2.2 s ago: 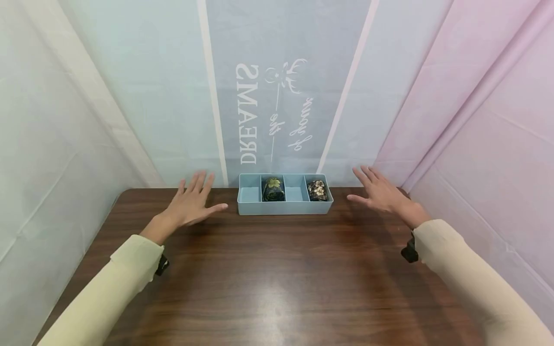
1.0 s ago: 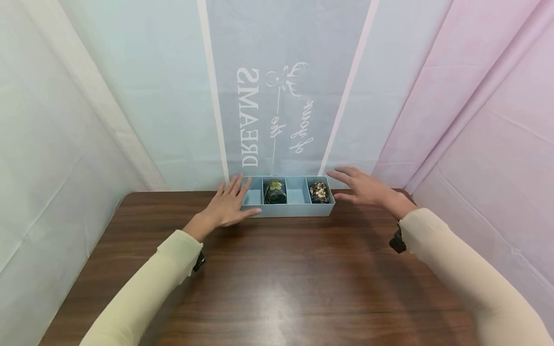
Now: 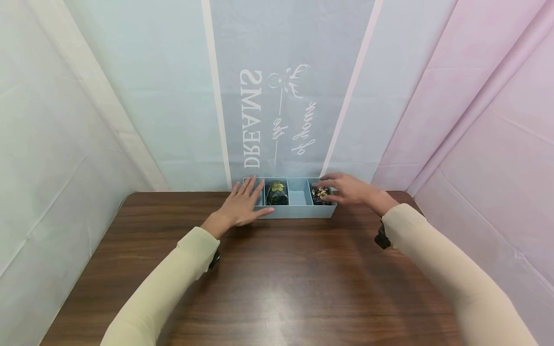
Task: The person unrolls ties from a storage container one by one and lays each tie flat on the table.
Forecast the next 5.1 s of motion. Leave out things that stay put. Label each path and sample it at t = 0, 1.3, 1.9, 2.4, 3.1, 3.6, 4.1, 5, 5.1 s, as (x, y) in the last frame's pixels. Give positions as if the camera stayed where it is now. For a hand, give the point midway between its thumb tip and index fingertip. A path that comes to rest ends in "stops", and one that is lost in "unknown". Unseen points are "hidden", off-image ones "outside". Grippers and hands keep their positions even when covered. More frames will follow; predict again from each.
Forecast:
brown floral tie: (321, 194) (321, 194) (321, 194) (322, 193) (326, 187) (324, 196) (314, 215) (298, 243) (297, 244)
right hand: (323, 193) (321, 197) (322, 195) (324, 191) (330, 182) (326, 192) (315, 212) (299, 238) (298, 239)

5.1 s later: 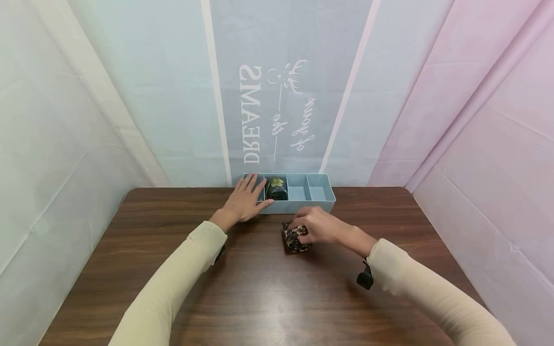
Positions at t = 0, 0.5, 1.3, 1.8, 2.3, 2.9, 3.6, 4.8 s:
right hand: (297, 234) (295, 236) (295, 237) (294, 236) (296, 236) (298, 241) (299, 235) (326, 235)

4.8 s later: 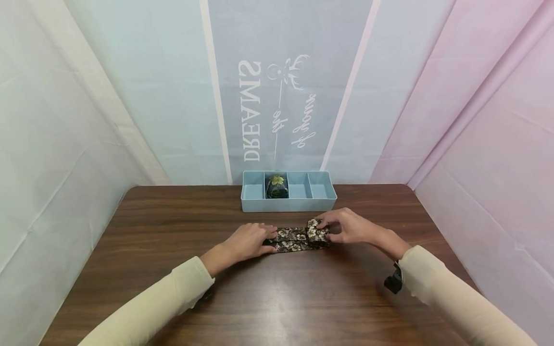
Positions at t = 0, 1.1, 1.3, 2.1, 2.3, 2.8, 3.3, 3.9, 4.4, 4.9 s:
brown floral tie: (295, 238) (307, 238) (308, 238) (302, 239) (300, 240) (297, 240) (295, 241) (293, 240) (292, 240) (303, 237)
left hand: (282, 244) (305, 241) (305, 242) (300, 244) (297, 244) (292, 244) (285, 246) (280, 246) (285, 243) (306, 240)

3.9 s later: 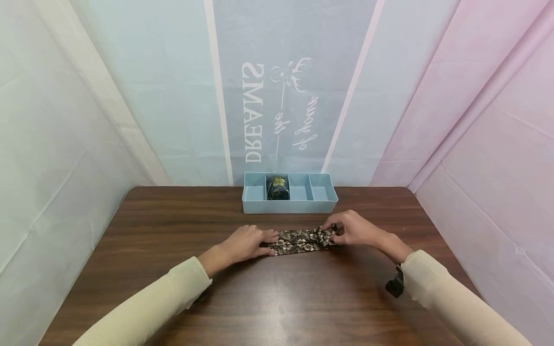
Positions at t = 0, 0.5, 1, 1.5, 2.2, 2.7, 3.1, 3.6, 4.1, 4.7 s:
brown floral tie: (293, 241) (293, 241) (304, 239) (308, 240) (307, 240) (305, 240) (301, 240) (300, 240) (298, 240) (295, 240)
left hand: (281, 247) (286, 244) (307, 241) (310, 244) (309, 244) (306, 246) (301, 246) (300, 246) (297, 246) (294, 247)
right hand: (332, 235) (332, 235) (328, 236) (327, 236) (330, 235) (332, 235) (335, 234) (335, 236) (341, 235) (345, 237)

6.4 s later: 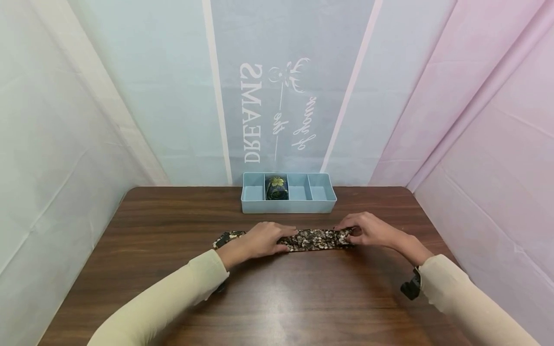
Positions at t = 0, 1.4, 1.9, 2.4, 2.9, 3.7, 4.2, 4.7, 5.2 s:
brown floral tie: (298, 240) (309, 239) (305, 239) (299, 240) (293, 239) (289, 238) (291, 238) (304, 237) (311, 238)
left hand: (299, 243) (310, 247) (306, 247) (299, 247) (293, 247) (287, 245) (292, 244) (310, 239) (314, 243)
right hand: (345, 235) (348, 233) (353, 233) (352, 234) (350, 233) (360, 231) (353, 234) stops

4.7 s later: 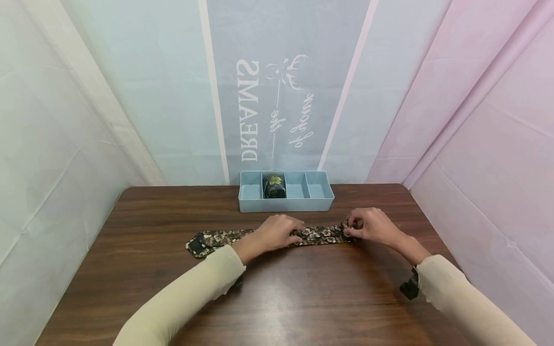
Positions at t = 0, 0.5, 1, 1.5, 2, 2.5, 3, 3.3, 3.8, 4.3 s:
left hand: (308, 237) (313, 241) (312, 242) (308, 243) (306, 243) (305, 243) (303, 243) (298, 242) (292, 242) (301, 241)
right hand: (352, 232) (351, 229) (356, 232) (355, 235) (362, 233) (368, 230) (367, 228) (366, 232) (363, 232) (361, 232)

